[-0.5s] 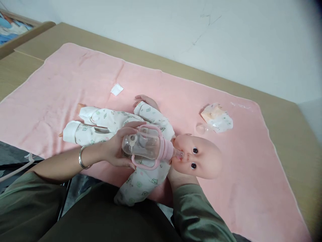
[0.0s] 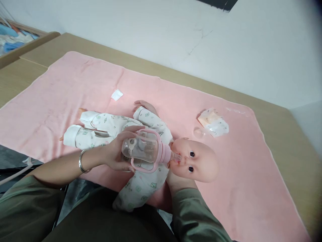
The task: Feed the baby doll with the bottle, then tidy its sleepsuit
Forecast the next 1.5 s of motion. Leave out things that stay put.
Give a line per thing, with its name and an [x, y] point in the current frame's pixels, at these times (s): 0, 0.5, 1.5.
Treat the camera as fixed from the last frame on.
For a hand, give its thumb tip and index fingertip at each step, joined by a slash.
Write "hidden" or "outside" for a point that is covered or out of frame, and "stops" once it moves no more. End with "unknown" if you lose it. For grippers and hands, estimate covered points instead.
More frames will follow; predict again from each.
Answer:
right hand: [173, 142]/[151, 132] [195, 153]/[166, 133] [150, 132]/[142, 108]

